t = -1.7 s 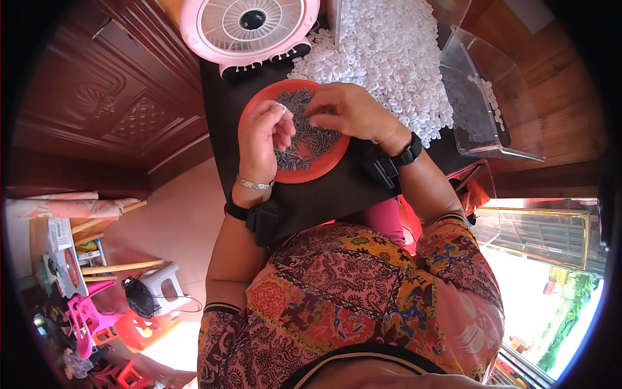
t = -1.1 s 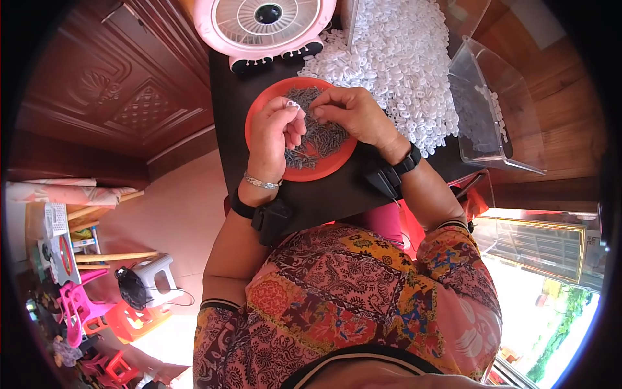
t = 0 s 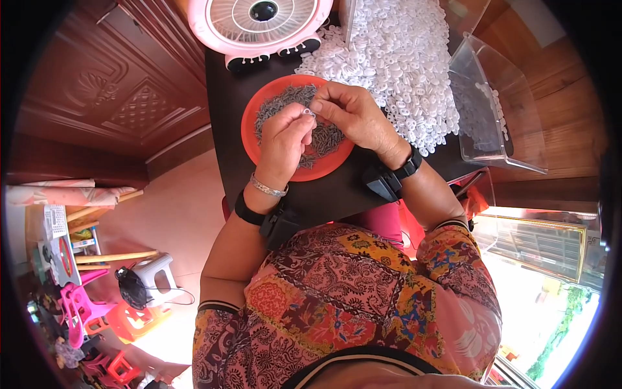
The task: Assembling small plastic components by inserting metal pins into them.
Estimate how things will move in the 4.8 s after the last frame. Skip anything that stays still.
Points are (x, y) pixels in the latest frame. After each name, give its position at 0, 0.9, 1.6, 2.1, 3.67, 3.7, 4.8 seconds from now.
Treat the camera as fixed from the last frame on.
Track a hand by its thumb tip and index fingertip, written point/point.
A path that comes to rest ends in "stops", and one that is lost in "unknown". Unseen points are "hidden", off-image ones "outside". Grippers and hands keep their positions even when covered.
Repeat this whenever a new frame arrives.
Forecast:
small white plastic piece: (308, 112) (307, 113) (302, 108) (295, 107) (305, 116) (305, 116) hidden
small white plastic piece: hidden hidden (325, 92) (308, 114) (305, 109) (305, 109) (308, 118)
left hand: (308, 115)/(312, 127) (307, 115)/(311, 128) (300, 110)/(309, 121) (288, 108)/(301, 116) (304, 114)/(313, 124) (303, 114)/(313, 123) (294, 113)/(309, 117)
right hand: (314, 106)/(315, 112) (371, 70)/(374, 66) (332, 89)/(327, 85) (316, 116)/(305, 106) (315, 110)/(307, 105) (315, 111)/(307, 105) (306, 128)/(304, 109)

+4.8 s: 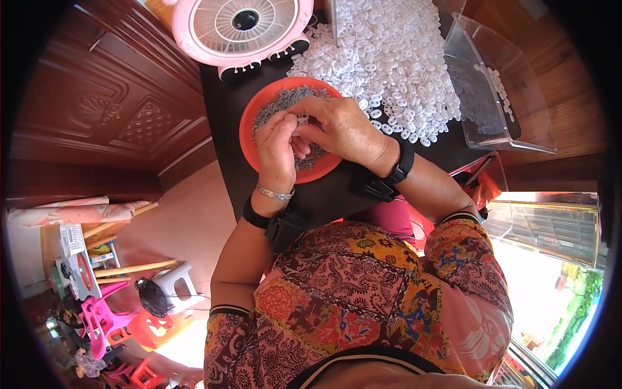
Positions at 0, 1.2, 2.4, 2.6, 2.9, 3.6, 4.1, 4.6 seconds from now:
small white plastic piece: hidden hidden (320, 103) (293, 105) (293, 104) (279, 103) (297, 108) (298, 112)
left hand: (288, 116)/(304, 119) (288, 110)/(302, 115) (310, 113)/(320, 118) (294, 107)/(304, 114) (291, 106)/(296, 116) (276, 106)/(288, 110) (297, 111)/(304, 119) (298, 115)/(303, 123)
right hand: (301, 130)/(296, 112) (398, 53)/(399, 48) (328, 100)/(326, 97) (304, 105)/(304, 106) (303, 108)/(303, 109) (305, 116)/(299, 109) (306, 96)/(303, 103) (305, 102)/(303, 109)

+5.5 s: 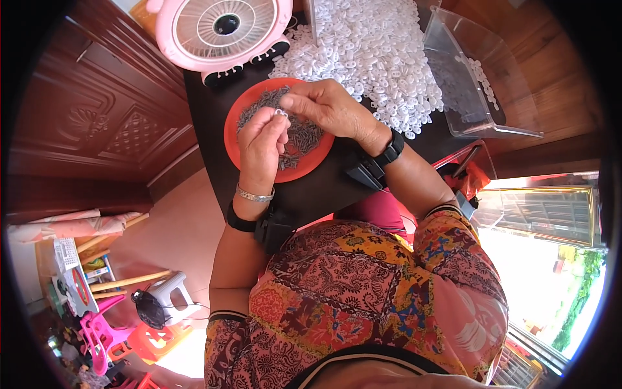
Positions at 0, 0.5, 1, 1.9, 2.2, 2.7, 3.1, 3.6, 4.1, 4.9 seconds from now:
small white plastic piece: (281, 113) (268, 107) (278, 109) (273, 109) (275, 110) (278, 111) (275, 108) hidden hidden hidden
small white plastic piece: hidden hidden (312, 86) (277, 94) (277, 97) (277, 104) (275, 102) (279, 112) (280, 117) hidden
left hand: (280, 115)/(286, 124) (265, 108)/(275, 118) (273, 110)/(286, 117) (272, 110)/(282, 114) (274, 111)/(282, 115) (276, 113)/(286, 117) (272, 112)/(283, 111) (268, 108)/(281, 111) (265, 112)/(280, 119) (254, 104)/(273, 108)
right hand: (290, 98)/(294, 104) (354, 90)/(352, 83) (319, 83)/(314, 91) (284, 91)/(282, 98) (285, 94)/(283, 101) (285, 106)/(285, 105) (283, 118)/(271, 91) (279, 127)/(269, 102) (278, 128)/(274, 110) (456, 17)/(466, 7)

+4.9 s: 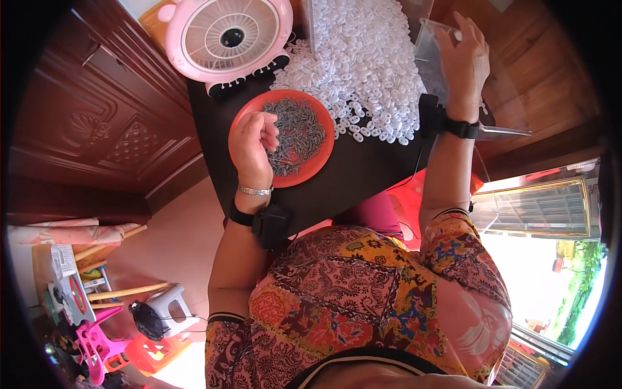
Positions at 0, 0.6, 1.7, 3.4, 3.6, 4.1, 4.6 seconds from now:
right hand: (438, 26)/(448, 16) (353, 114)/(356, 112) (348, 110)/(348, 105) (353, 105)/(357, 105) (349, 102)/(354, 100) (289, 112)/(288, 109) (281, 122)/(278, 110)

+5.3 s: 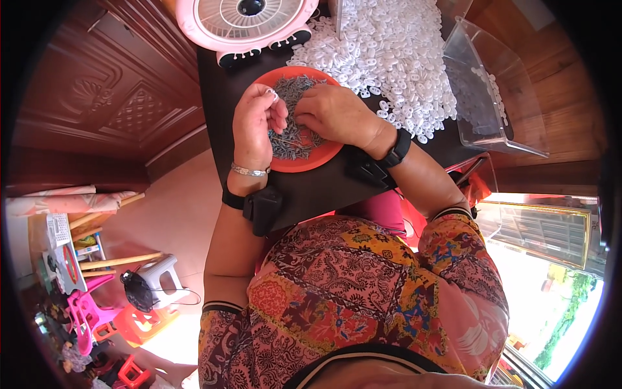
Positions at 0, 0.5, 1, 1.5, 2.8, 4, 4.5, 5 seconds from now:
small white plastic piece: (274, 95) (282, 96) (293, 101) (296, 103) (288, 100) (286, 96) (295, 103) (295, 104)
left hand: (268, 94)/(275, 98) (279, 98)/(284, 103) (293, 103)/(295, 109) (294, 105)/(298, 110) (288, 100)/(288, 107) (281, 95)/(289, 101) (291, 102)/(294, 109) (291, 105)/(294, 111)
right hand: (305, 121)/(303, 114) (305, 107)/(305, 102) (311, 98)/(307, 99) (311, 100)/(310, 101) (349, 60)/(351, 57) (304, 96)/(294, 98) (309, 85)/(303, 83) (308, 92)/(303, 88)

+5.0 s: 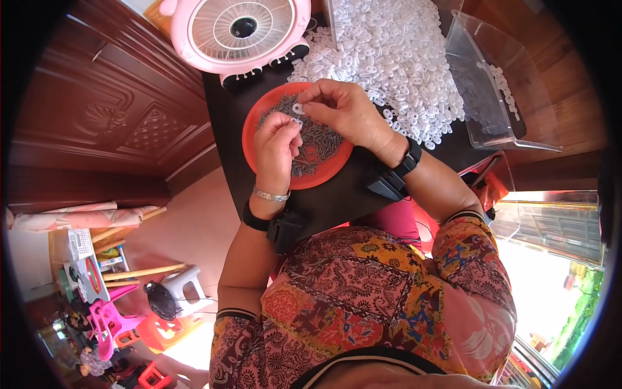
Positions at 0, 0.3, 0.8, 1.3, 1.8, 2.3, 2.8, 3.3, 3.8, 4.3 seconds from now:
small white plastic piece: (298, 109) (295, 114) (298, 120) (302, 122) (304, 123) hidden hidden hidden hidden hidden
left hand: (293, 123)/(296, 129) (293, 122)/(298, 129) (292, 117)/(300, 122) (289, 117)/(303, 122) (290, 118)/(305, 126) (284, 114)/(297, 119) (288, 113)/(301, 120) (292, 113)/(307, 114) (276, 109)/(287, 114) (271, 113)/(278, 115)
right hand: (308, 109)/(303, 105) (305, 115)/(300, 108) (303, 130)/(300, 113) (300, 133)/(294, 114) (302, 130)/(298, 116) (441, 31)/(446, 21) (374, 102)/(377, 101) (324, 96)/(330, 93) (294, 114)/(291, 107) (307, 124)/(308, 119)

